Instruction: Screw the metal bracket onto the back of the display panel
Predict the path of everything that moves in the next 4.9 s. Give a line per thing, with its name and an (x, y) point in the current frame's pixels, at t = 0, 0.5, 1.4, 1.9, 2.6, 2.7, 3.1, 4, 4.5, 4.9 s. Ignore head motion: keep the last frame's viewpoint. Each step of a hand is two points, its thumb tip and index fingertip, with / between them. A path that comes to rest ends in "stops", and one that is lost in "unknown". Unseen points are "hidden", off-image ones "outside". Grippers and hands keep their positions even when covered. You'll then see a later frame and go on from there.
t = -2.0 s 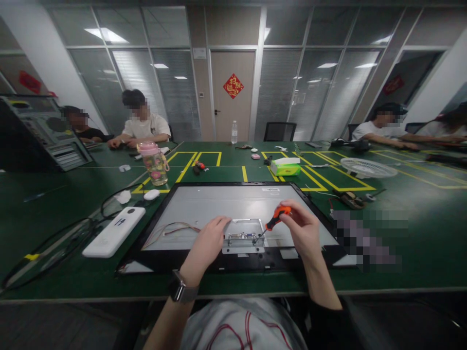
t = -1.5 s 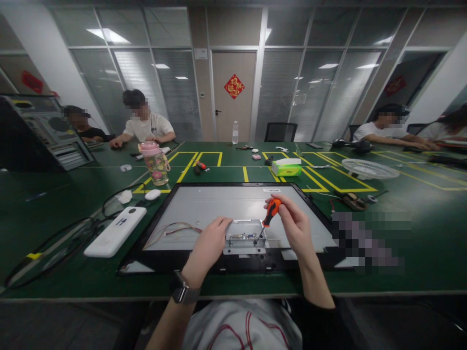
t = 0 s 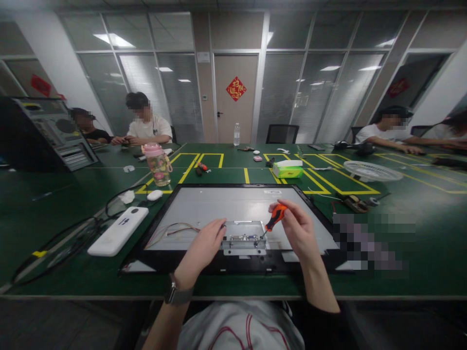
left hand: (211, 236)/(215, 228) (213, 236)/(215, 229) (212, 236)/(216, 229) (212, 236)/(215, 230) (212, 236)/(214, 228) (213, 239)/(212, 227) (215, 247)/(211, 228) stops
right hand: (273, 217)/(266, 210) (273, 215)/(265, 207) (270, 222)/(266, 213) (267, 221)/(268, 212) (272, 224)/(273, 219) (273, 220)/(271, 214) (272, 218)/(267, 212) (269, 219)/(266, 209) (269, 217)/(265, 206) (278, 215)/(268, 210)

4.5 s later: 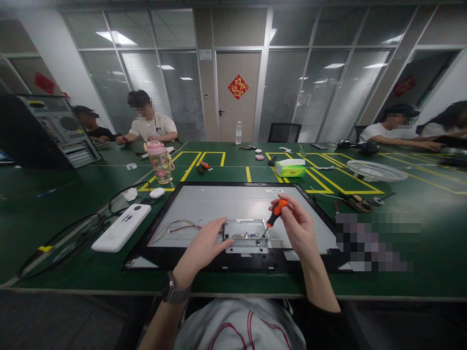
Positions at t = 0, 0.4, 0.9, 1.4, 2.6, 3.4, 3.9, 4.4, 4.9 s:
right hand: (272, 216)/(268, 205) (282, 214)/(272, 209) (276, 215)/(269, 207) (277, 219)/(270, 214) (279, 214)/(270, 204) (279, 215)/(272, 204) (279, 218)/(269, 213) (280, 217)/(273, 217) (278, 218)/(272, 218)

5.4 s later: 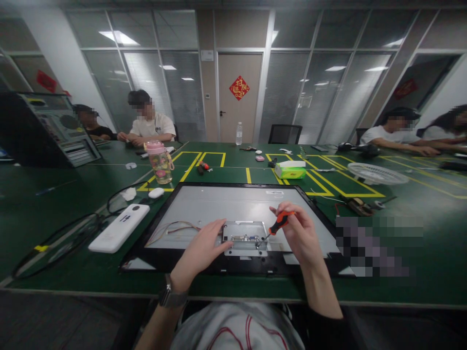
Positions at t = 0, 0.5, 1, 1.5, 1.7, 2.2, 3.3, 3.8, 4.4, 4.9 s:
orange and black screwdriver: (277, 226) (275, 223) (276, 222) (275, 222) (276, 224) (277, 223) (274, 220) (270, 221) (268, 218) (268, 218)
right hand: (278, 222)/(273, 219) (275, 223)/(269, 216) (278, 219)/(270, 214) (277, 222)/(268, 212) (273, 224)/(272, 218) (277, 221)/(275, 218) (267, 218)/(265, 211) (259, 216)/(259, 209) (264, 218)/(258, 204) (263, 218)/(256, 203)

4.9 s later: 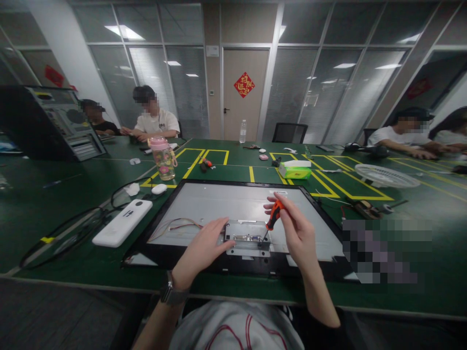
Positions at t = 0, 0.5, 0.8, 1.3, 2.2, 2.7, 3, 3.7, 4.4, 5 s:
right hand: (268, 219)/(262, 203) (269, 217)/(267, 206) (273, 213)/(268, 202) (265, 218)/(262, 208) (270, 217)/(262, 210) (270, 218)/(262, 212) (271, 218)/(267, 216) (270, 216)/(265, 204) (271, 217)/(265, 207) (272, 218)/(268, 212)

